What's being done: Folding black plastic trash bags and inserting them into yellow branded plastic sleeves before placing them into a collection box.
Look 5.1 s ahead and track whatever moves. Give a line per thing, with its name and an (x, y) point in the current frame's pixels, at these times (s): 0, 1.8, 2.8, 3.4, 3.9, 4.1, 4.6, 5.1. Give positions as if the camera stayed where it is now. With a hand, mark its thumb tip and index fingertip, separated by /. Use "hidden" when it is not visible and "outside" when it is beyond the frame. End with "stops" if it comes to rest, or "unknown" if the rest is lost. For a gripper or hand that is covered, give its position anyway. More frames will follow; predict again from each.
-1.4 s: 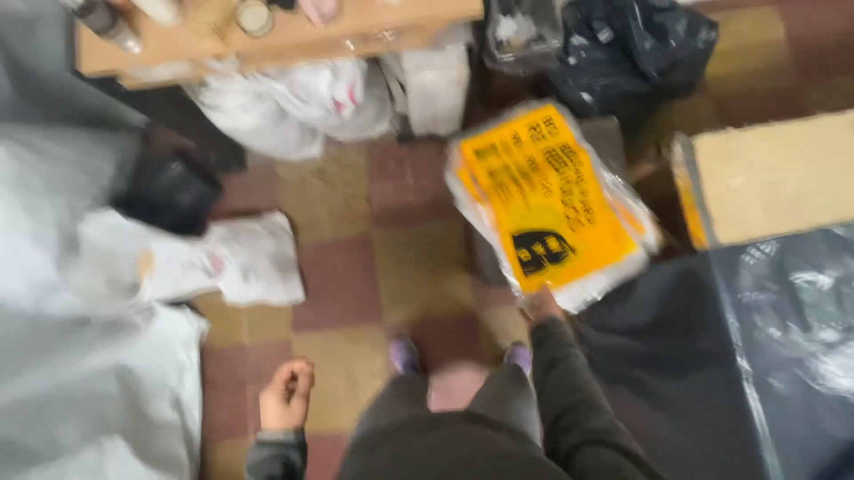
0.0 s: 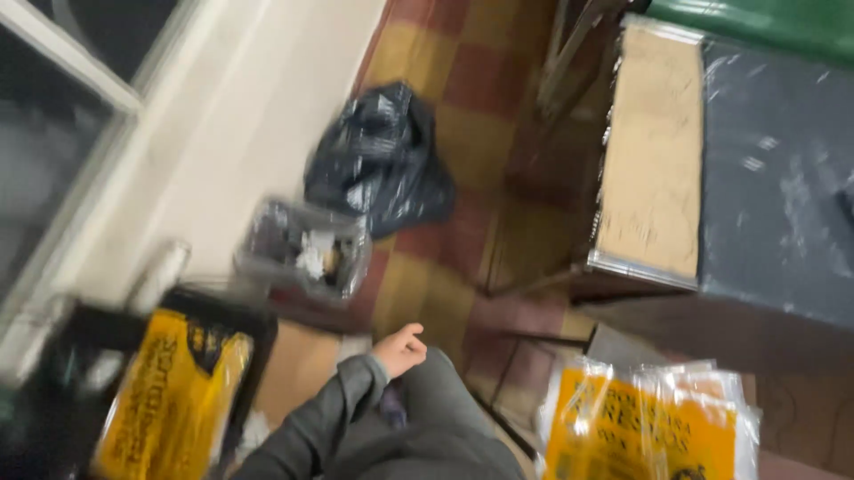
left hand: (423, 356)/(421, 328) outside outside outside outside outside outside outside

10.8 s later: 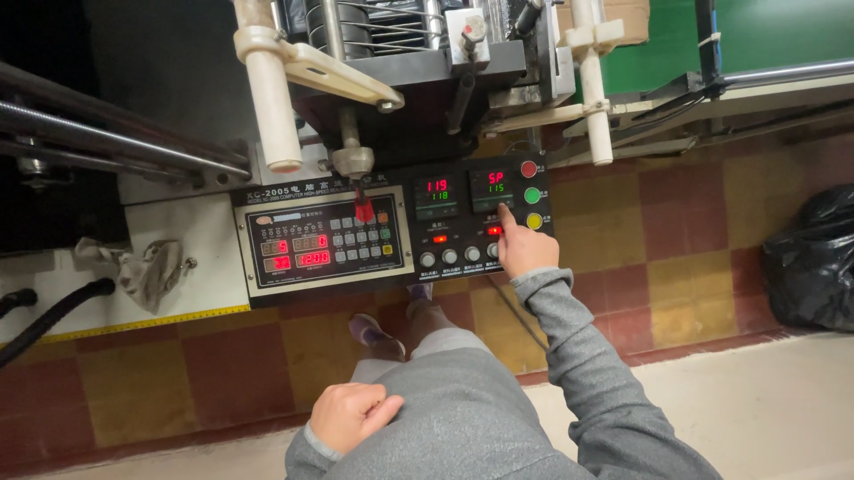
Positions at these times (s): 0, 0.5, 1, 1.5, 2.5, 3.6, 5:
right hand: (503, 236)/(502, 203) (501, 237)/(501, 205) (496, 238)/(489, 204) (495, 242)/(489, 206) (488, 241)/(495, 206) stops

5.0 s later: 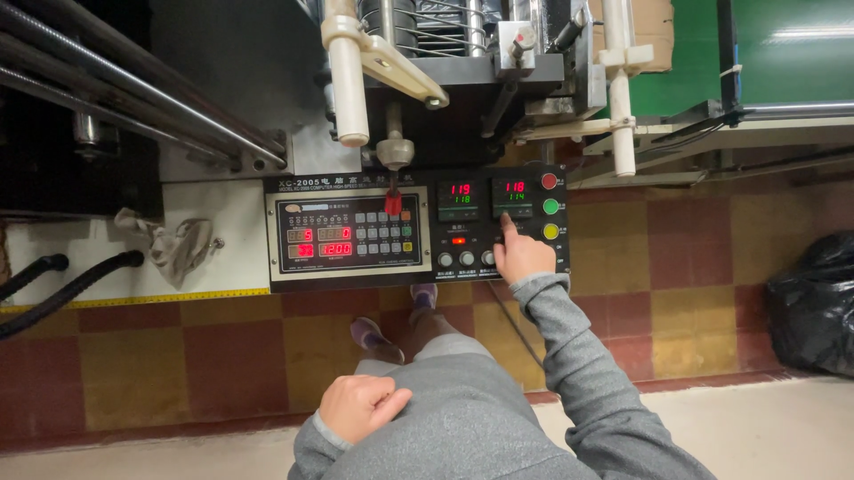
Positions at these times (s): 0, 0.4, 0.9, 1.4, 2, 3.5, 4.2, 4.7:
left hand: (407, 395)/(378, 407) (408, 395)/(378, 407) (409, 394)/(378, 407) (409, 396)/(380, 408) (408, 399)/(377, 410) (519, 440)/(496, 437) (458, 376)/(433, 376) (451, 377)/(430, 375)
right hand: (499, 245)/(506, 214) (498, 245)/(506, 214) (499, 245)/(506, 214) (498, 246)/(506, 215) (503, 248)/(508, 229) (556, 353)/(563, 360) (500, 234)/(499, 206) (519, 249)/(520, 234)

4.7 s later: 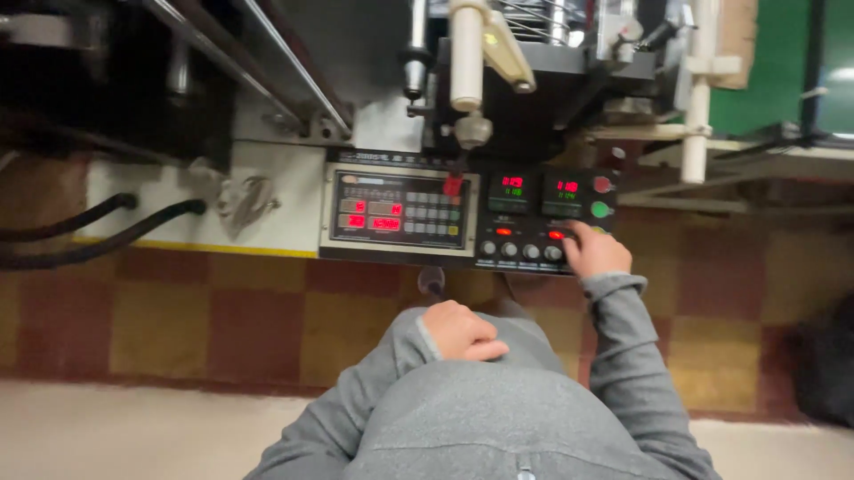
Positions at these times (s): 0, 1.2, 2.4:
right hand: (566, 240)/(568, 226) (564, 245)/(566, 246) (596, 265)/(599, 286)

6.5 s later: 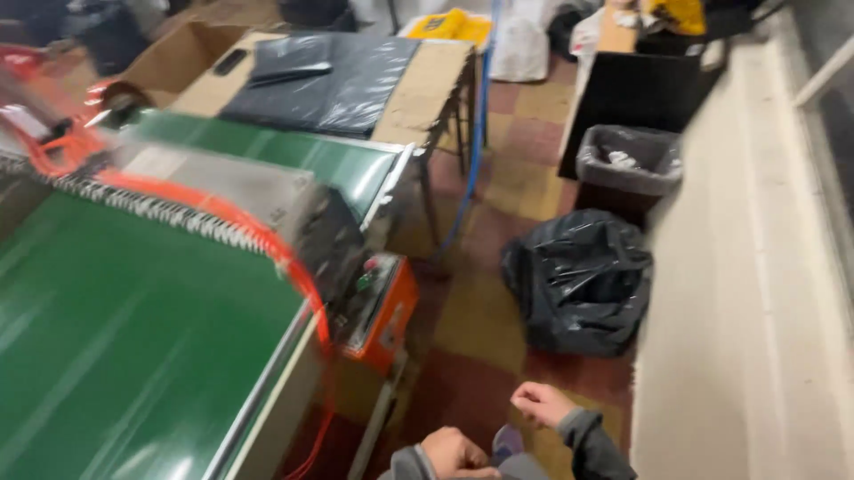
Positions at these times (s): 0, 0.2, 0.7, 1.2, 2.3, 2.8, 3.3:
stack of yellow printed plastic sleeves: (450, 28) (450, 28) (450, 28) (450, 28) (491, 88) (469, 95) (461, 98)
left hand: (489, 473)/(482, 476) (573, 274)/(565, 276) (466, 84)/(467, 84) (392, 84)/(395, 86) (506, 94)/(491, 97) (474, 91)/(465, 97) (424, 81)/(425, 84)
right hand: (515, 401)/(514, 403) (540, 303)/(542, 306) (569, 177)/(567, 178) (567, 124)/(567, 130) (574, 54)/(575, 58) (478, 46)/(479, 50) (414, 58)/(416, 62)

